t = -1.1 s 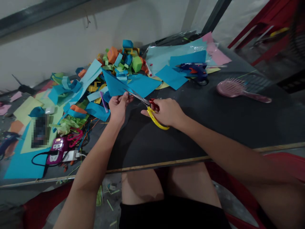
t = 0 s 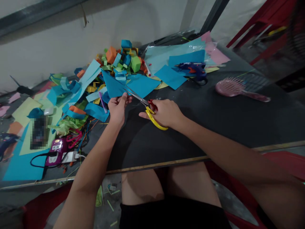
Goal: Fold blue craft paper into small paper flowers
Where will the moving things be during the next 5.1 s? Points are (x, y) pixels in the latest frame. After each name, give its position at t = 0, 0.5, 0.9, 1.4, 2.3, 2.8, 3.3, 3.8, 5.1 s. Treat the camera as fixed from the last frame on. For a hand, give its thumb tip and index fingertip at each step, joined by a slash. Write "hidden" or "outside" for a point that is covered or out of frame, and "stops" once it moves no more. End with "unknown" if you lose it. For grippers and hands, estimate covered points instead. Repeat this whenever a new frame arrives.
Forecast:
scissors with red and yellow handles: (148, 106) (148, 106) (148, 105) (148, 105) (148, 105) (149, 102) (165, 87) (170, 87) (170, 87)
folded blue craft paper: (113, 87) (113, 87) (114, 86) (113, 86) (113, 86) (113, 87) (118, 86) (135, 91) (145, 100)
left hand: (128, 90)/(126, 97) (128, 90)/(126, 97) (127, 90)/(126, 97) (127, 89)/(125, 97) (126, 90)/(125, 96) (126, 89)/(126, 96) (129, 91)/(125, 98) (143, 100)/(136, 104) (139, 99)/(138, 102)
right hand: (141, 113)/(153, 112) (141, 113)/(154, 113) (140, 112)/(154, 114) (140, 111)/(154, 114) (139, 113)/(155, 114) (141, 109)/(156, 112) (164, 95)/(171, 93) (146, 98)/(146, 104) (143, 105)/(146, 108)

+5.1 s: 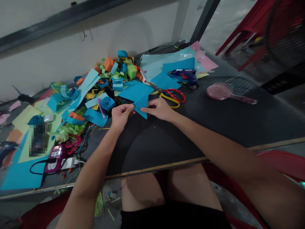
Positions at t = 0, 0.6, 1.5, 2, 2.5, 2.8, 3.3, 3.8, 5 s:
folded blue craft paper: (142, 106) (144, 109) (145, 115) (143, 113) (140, 122) (140, 124) (139, 124) (141, 123) (136, 112)
left hand: (136, 105)/(135, 107) (138, 108)/(135, 111) (143, 111)/(142, 115) (139, 107)/(139, 108) (141, 108)/(141, 107) (142, 110)/(141, 109) (140, 110)/(139, 108) (135, 104)/(138, 106) (132, 105)/(132, 107)
right hand: (140, 110)/(143, 113) (143, 103)/(149, 106) (146, 100)/(142, 108) (143, 103)/(146, 107) (140, 114)/(142, 117) (139, 115)/(141, 117) (138, 116)/(141, 118) (139, 114)/(140, 116) (137, 114)/(148, 117)

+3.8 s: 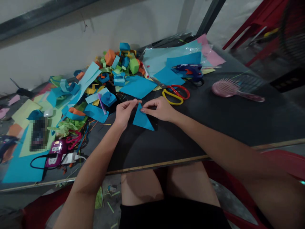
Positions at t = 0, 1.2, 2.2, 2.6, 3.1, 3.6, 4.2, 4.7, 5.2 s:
folded blue craft paper: (142, 119) (137, 108) (138, 97) (142, 102) (141, 105) (141, 105) (134, 100) (131, 98) (132, 96)
left hand: (137, 99)/(139, 101) (133, 101)/(134, 103) (140, 108)/(133, 91) (142, 112)/(135, 94) (142, 113)/(140, 96) (141, 114)/(141, 95) (127, 96)/(123, 109) (116, 92)/(115, 105) (118, 92)/(121, 92)
right hand: (140, 111)/(142, 112) (138, 111)/(150, 114) (149, 91)/(152, 105) (149, 94)/(151, 107) (147, 97)/(149, 109) (147, 100)/(148, 108) (138, 105)/(147, 111) (134, 101)/(139, 106) (135, 102)/(147, 103)

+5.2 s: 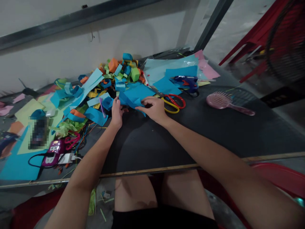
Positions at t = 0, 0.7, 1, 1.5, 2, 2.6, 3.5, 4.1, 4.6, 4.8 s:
folded blue craft paper: (132, 102) (136, 106) (136, 106) (136, 112) (137, 119) (138, 109) (138, 116) (138, 113) (135, 109) (135, 109)
right hand: (134, 108)/(145, 110) (137, 108)/(140, 106) (137, 105)/(139, 101) (139, 108)/(138, 106) (142, 105)/(137, 110) (134, 110)/(136, 107) (135, 105)/(147, 109) (135, 105)/(141, 108) (132, 119)/(136, 116) (133, 119)/(137, 116)

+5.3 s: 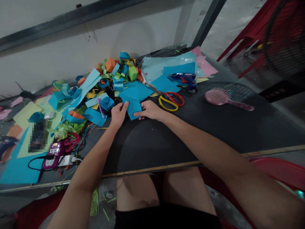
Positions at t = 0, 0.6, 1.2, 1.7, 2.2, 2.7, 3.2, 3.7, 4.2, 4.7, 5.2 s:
folded blue craft paper: (134, 109) (134, 108) (131, 106) (130, 105) (132, 106) (133, 108) (134, 109) (135, 110) (135, 111) (136, 112) (137, 114)
left hand: (129, 102)/(124, 112) (134, 105)/(126, 114) (133, 104)/(125, 115) (132, 103)/(125, 114) (134, 105)/(130, 109) (135, 108)/(133, 107) (137, 109)/(135, 104) (137, 111)/(136, 105) (137, 111)/(136, 106) (138, 112)/(137, 105) (137, 109)/(134, 112)
right hand: (131, 118)/(135, 115) (131, 118)/(135, 114) (129, 115)/(135, 116) (130, 108)/(134, 115) (130, 105)/(136, 114) (131, 103)/(137, 112) (134, 102)/(141, 110) (134, 101)/(143, 109) (136, 99)/(143, 108) (135, 100)/(147, 108) (134, 103)/(148, 109)

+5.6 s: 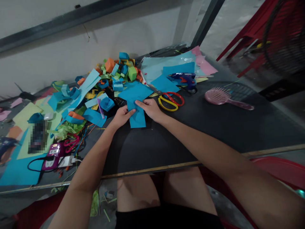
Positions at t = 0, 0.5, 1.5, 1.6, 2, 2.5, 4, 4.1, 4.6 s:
folded blue craft paper: (137, 115) (136, 117) (137, 113) (134, 113) (131, 112) (128, 110) stops
left hand: (137, 110)/(136, 110) (133, 105)/(127, 113) (133, 106)/(131, 105) (130, 105)/(129, 106) (126, 103)/(125, 109) (122, 100)/(121, 108) (126, 102)/(124, 109) stops
right hand: (135, 101)/(148, 108) (135, 101)/(147, 109) (135, 101)/(146, 109) (133, 105)/(145, 110) (131, 110)/(144, 114) (131, 115)/(137, 117) (130, 113)/(138, 115) stops

